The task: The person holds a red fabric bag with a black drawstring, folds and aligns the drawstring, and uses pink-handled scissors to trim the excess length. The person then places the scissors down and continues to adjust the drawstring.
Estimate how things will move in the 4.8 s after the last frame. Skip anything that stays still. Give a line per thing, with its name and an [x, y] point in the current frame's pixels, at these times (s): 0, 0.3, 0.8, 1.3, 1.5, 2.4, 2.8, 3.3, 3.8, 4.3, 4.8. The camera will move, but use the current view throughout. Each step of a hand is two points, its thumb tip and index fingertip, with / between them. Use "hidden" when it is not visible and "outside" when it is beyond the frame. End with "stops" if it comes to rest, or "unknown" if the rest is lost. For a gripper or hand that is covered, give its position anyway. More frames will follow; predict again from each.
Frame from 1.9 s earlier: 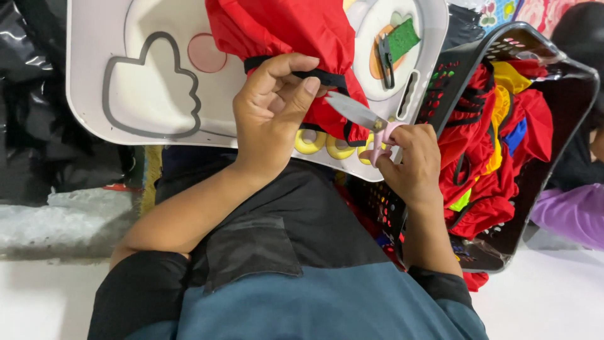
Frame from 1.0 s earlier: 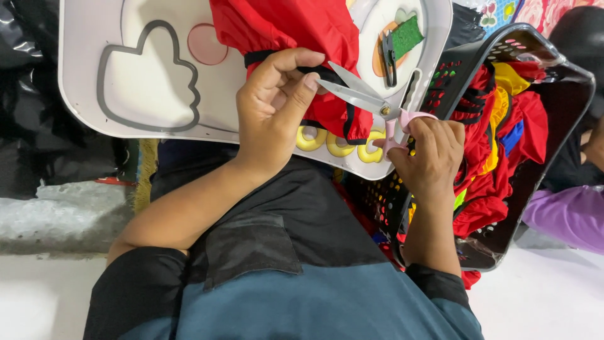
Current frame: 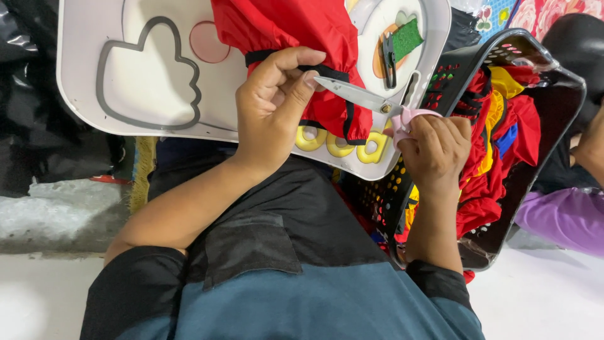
red fabric bag with black trim: [297, 40] [296, 36] [308, 37] [287, 41] [305, 41] [345, 66] [329, 65] [341, 69] [355, 79] [361, 70] [343, 65]
pink-handled scissors: [385, 108] [437, 94] [407, 98] stops
small black thread snips: [389, 61] [389, 61] [389, 61] [389, 61] [389, 61] [389, 61] [389, 61] [389, 61] [383, 54] [418, 64] [366, 104]
left hand: [316, 76]/[322, 58] [317, 76]/[315, 51] [314, 86]/[306, 70] [317, 68]/[328, 72] [342, 87]/[343, 90] [348, 100]/[340, 60] [340, 98]/[338, 107] [339, 108]/[329, 118] [340, 101]/[339, 109] [347, 98]/[346, 104] [354, 114]/[346, 104]
right hand: [388, 120]/[414, 127] [393, 128]/[431, 118] [394, 130]/[405, 140] [389, 135]/[406, 128] [358, 131]/[386, 113] [369, 105]/[378, 97] [370, 100]/[375, 92] [361, 95]/[354, 104] [384, 57]/[394, 42] [410, 65]/[414, 43] [360, 114]/[368, 89]

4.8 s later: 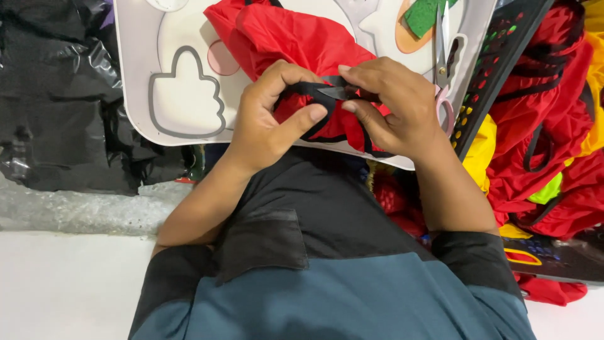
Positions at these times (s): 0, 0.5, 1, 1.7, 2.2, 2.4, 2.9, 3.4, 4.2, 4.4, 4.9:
red fabric bag with black trim: [302, 55] [300, 60] [298, 58] [296, 58] [296, 59] [295, 59] [295, 61] [296, 60] [301, 62] [306, 62] [288, 70]
small black thread snips: [345, 90] [339, 94] [350, 92] [342, 91] [337, 93] [334, 93] [361, 79] [331, 92] [365, 67] [409, 27] [360, 62]
left hand: [321, 103]/[319, 93] [316, 100]/[314, 94] [311, 96]/[311, 89] [311, 97]/[310, 89] [317, 102]/[314, 94] [319, 103]/[315, 95] [305, 94]/[307, 88] [311, 99]/[310, 89] [305, 94]/[301, 86] [277, 84]/[275, 74] [261, 97]/[262, 97]
right hand: [344, 100]/[344, 73] [342, 103]/[341, 80] [348, 101]/[346, 75] [346, 99]/[346, 76] [343, 101]/[341, 77] [346, 94]/[340, 80] [362, 93]/[364, 66] [344, 95]/[339, 79] [367, 79]/[367, 51] [417, 48]/[421, 13] outside/[464, 4]

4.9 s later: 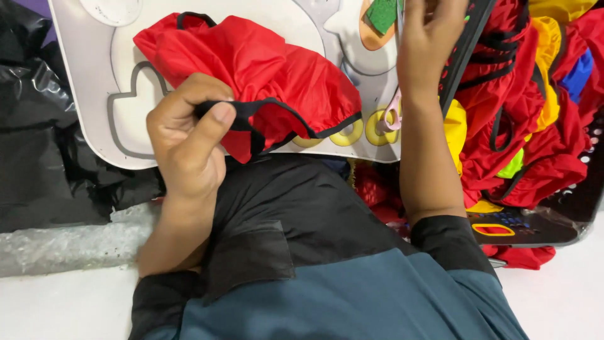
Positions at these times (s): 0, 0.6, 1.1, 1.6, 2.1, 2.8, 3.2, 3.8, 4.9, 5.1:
red fabric bag with black trim: [255, 76] [236, 69] [241, 73] [240, 74] [241, 74] [250, 68] [217, 67] [216, 65] [280, 39] [290, 41]
pink-handled scissors: [397, 87] [397, 87] [397, 87] [397, 87] [397, 87] [397, 87] [397, 87] [393, 61] [409, 95] [413, 102]
small black thread snips: [340, 60] [301, 97] [309, 95] [302, 98] [295, 106] [367, 24] [363, 37] stops
left hand: [230, 106]/[230, 106] [270, 100]/[271, 98] [279, 109]/[273, 93] [280, 111]/[276, 103] [279, 109]/[274, 106] [254, 100]/[253, 101] [202, 86]/[215, 92] [183, 41]/[219, 50] [301, 94]/[286, 86] [312, 95]/[309, 77]
right hand: outside [307, 100]/[303, 79] [317, 98]/[307, 78] [310, 101]/[303, 84] [306, 110]/[300, 92] [362, 27]/[374, 16] [421, 43]/[427, 46] [396, 115]/[412, 113] [384, 158]/[392, 126] [386, 167]/[402, 139]

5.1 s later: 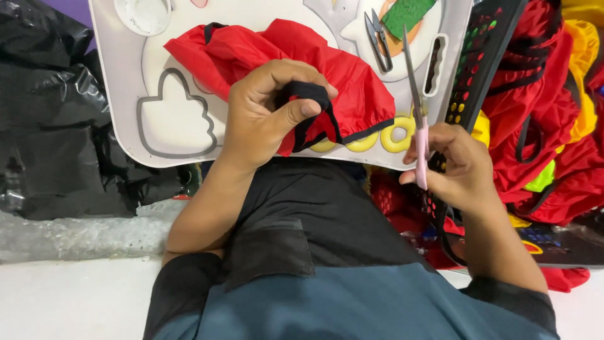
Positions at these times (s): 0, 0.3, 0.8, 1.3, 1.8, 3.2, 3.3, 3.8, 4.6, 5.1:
red fabric bag with black trim: [302, 55] [307, 65] [316, 71] [315, 75] [311, 75] [319, 78] [319, 78] [317, 79] [306, 81] [244, 74]
pink-handled scissors: [420, 113] [412, 131] [399, 136] [394, 140] [419, 135] [398, 141] [396, 141] [395, 141] [421, 89] [416, 79]
left hand: [322, 105]/[319, 88] [341, 109]/[339, 96] [353, 131]/[351, 115] [353, 138]/[345, 121] [354, 132]/[345, 120] [350, 135]/[346, 113] [349, 137]/[345, 114] [351, 140]/[345, 115] [264, 120]/[274, 118] [277, 108]/[283, 98]
right hand: [398, 175]/[416, 148] [399, 184]/[428, 151] [396, 178]/[422, 157] [412, 171]/[418, 160] [401, 181]/[436, 157] [394, 176]/[424, 162] [402, 171]/[423, 161] [415, 162]/[424, 158] [409, 130]/[414, 125] [422, 126]/[430, 118]

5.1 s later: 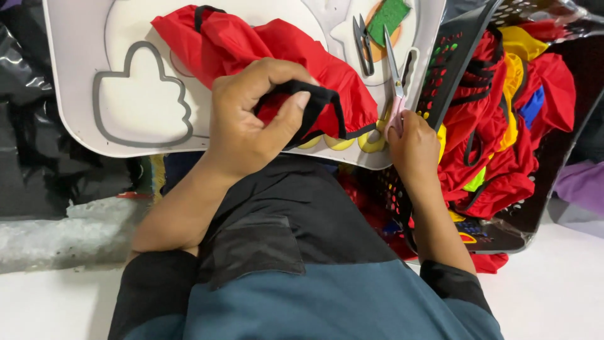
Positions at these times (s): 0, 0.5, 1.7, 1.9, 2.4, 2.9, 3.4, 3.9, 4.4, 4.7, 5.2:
red fabric bag with black trim: [274, 55] [311, 63] [340, 43] [361, 44] [447, 35] [415, 45] [379, 57] [372, 50] [372, 39] [376, 28] [355, 36]
pink-handled scissors: [397, 85] [395, 84] [467, 68] stops
small black thread snips: [363, 45] [363, 45] [395, 90] [397, 80] [599, 111] [503, 138] [474, 144] [495, 133] [519, 111] [567, 74] [466, 85]
left hand: [305, 94]/[311, 85] [310, 100]/[305, 88] [371, 80]/[365, 78] [358, 82]/[371, 87] [415, 50]/[438, 80] [417, 99]/[413, 116] [397, 111]/[393, 123] [415, 129]/[411, 95] [403, 99]/[398, 90] [387, 71]/[373, 62] [379, 78]/[370, 77]
right hand: [395, 129]/[402, 123] [386, 135]/[403, 135] [378, 94]/[379, 78] [380, 92]/[392, 83] [512, 116]/[522, 105] [410, 125]/[429, 110] [395, 116]/[420, 118] [405, 120]/[417, 114] [401, 106]/[408, 98] [429, 104]/[444, 88] [384, 109]/[385, 84]

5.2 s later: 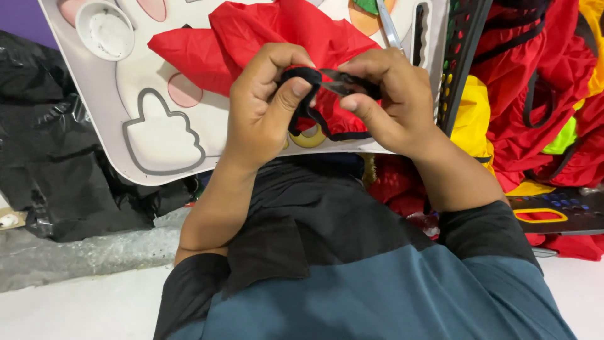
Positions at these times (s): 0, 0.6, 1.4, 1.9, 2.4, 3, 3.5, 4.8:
red fabric bag with black trim: [269, 40] [273, 45] [294, 71] [235, 90] [218, 98] [238, 95] [235, 104] [247, 98]
pink-handled scissors: [396, 47] [396, 47] [396, 47] [396, 47] [360, 60] [382, 98] [298, 97] [294, 111]
small black thread snips: [349, 85] [345, 87] [336, 26] [333, 8] [323, 23] stops
left hand: [306, 78]/[311, 74] [309, 91]/[315, 83] [223, 88]/[237, 71] [191, 86]/[203, 72] [181, 71]/[182, 50] [214, 56]/[209, 36] [221, 63]/[207, 48] [241, 76]/[229, 69]
right hand: [348, 100]/[350, 69] [340, 110]/[343, 79] [414, 19]/[420, 10] [359, 24]/[386, 14] [405, 101]/[418, 103] [423, 132]/[424, 113] [380, 160]/[391, 109] [361, 158]/[380, 125]

